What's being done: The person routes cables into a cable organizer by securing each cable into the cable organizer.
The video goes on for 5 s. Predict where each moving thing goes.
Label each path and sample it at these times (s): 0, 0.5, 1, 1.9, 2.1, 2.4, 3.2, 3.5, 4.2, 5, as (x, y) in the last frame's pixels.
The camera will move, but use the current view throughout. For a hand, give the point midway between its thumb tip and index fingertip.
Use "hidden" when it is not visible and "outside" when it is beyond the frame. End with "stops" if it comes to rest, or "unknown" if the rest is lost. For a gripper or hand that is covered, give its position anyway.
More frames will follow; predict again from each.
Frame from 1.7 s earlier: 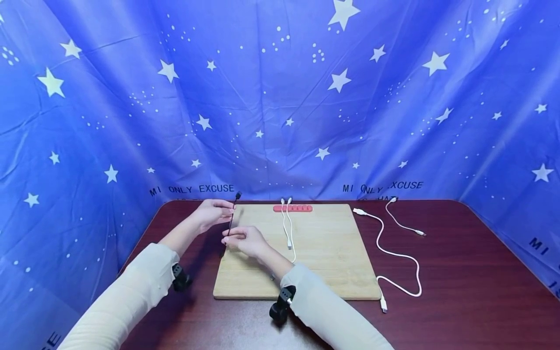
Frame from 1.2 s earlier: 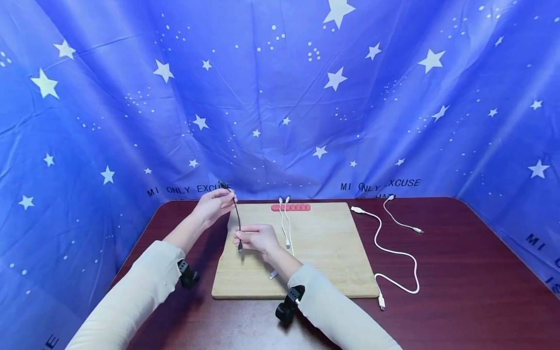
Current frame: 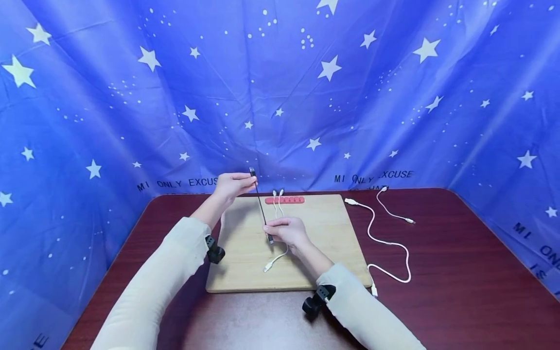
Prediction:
short black cable: (261, 206) (276, 208) (288, 208) (290, 208) (289, 208) (290, 208) (287, 214) (280, 219) stops
left hand: (256, 178) (272, 179) (285, 184) (289, 190) (289, 191) (289, 192) (290, 187) (289, 190) (289, 197) (307, 207)
right hand: (268, 228) (282, 229) (292, 231) (291, 232) (291, 231) (291, 230) (295, 229) (307, 221) (335, 216) (363, 210)

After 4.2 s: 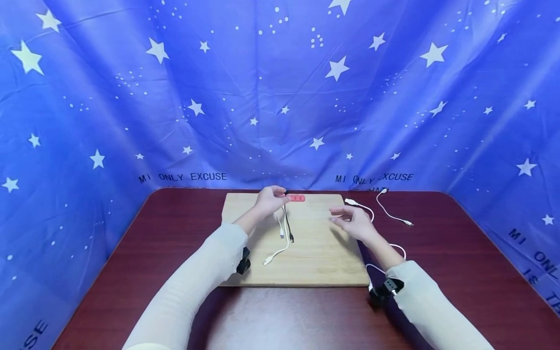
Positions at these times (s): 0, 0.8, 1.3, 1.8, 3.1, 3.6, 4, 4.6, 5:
long white cable: (390, 244) (390, 244) (390, 244) (383, 243) (378, 249) (371, 233) (354, 235) (336, 249) (323, 253)
left hand: (291, 195) (309, 206) (329, 212) (342, 221) (364, 230) (370, 235) (355, 230) (342, 245) (329, 251)
right hand: (336, 216) (364, 211) (367, 205) (368, 204) (368, 205) (368, 191) (364, 186) (337, 183) (326, 187)

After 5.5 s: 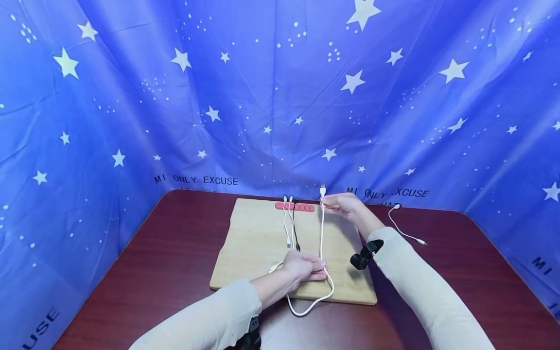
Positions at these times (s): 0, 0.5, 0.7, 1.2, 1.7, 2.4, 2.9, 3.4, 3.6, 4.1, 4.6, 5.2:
long white cable: (324, 266) (323, 267) (321, 265) (314, 259) (311, 256) (305, 254) (303, 254) (302, 253) (300, 252) (304, 251) (312, 256) (302, 266)
left hand: (331, 265) (329, 266) (326, 263) (319, 256) (314, 253) (308, 251) (306, 251) (304, 251) (303, 251) (304, 249) (316, 248) (332, 247)
right hand: (326, 201) (322, 203) (320, 201) (312, 197) (311, 197) (302, 199) (303, 201) (302, 200) (303, 200) (315, 198) (339, 203) (376, 205)

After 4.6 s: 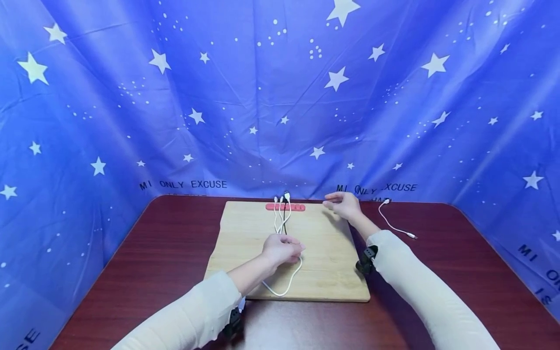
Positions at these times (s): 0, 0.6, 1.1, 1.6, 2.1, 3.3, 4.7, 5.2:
long white cable: (301, 257) (270, 251) stops
short white cable: (390, 225) (390, 225) (390, 225) (373, 217) (374, 216) (371, 232) (328, 230) (333, 240)
left hand: (306, 248) (323, 246) (327, 247) (332, 245) (331, 240) (345, 222) (353, 229) (360, 238)
right hand: (329, 201) (366, 202) (383, 202) (389, 208) (393, 212) (375, 215) (356, 213) (350, 210)

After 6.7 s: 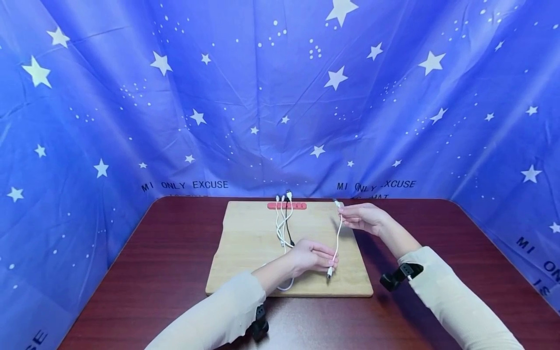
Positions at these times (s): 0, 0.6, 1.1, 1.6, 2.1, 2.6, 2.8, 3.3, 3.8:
short white cable: (338, 239) (333, 240) (329, 236) (322, 230) (314, 230) (307, 225) (306, 224) (302, 221) hidden
left hand: (341, 261) (337, 262) (334, 258) (329, 249) (321, 247) (312, 244) (313, 242) (310, 237) unknown
right hand: (344, 213) (338, 213) (333, 206) (325, 202) (319, 203) (313, 200) (308, 200) (304, 199) unknown

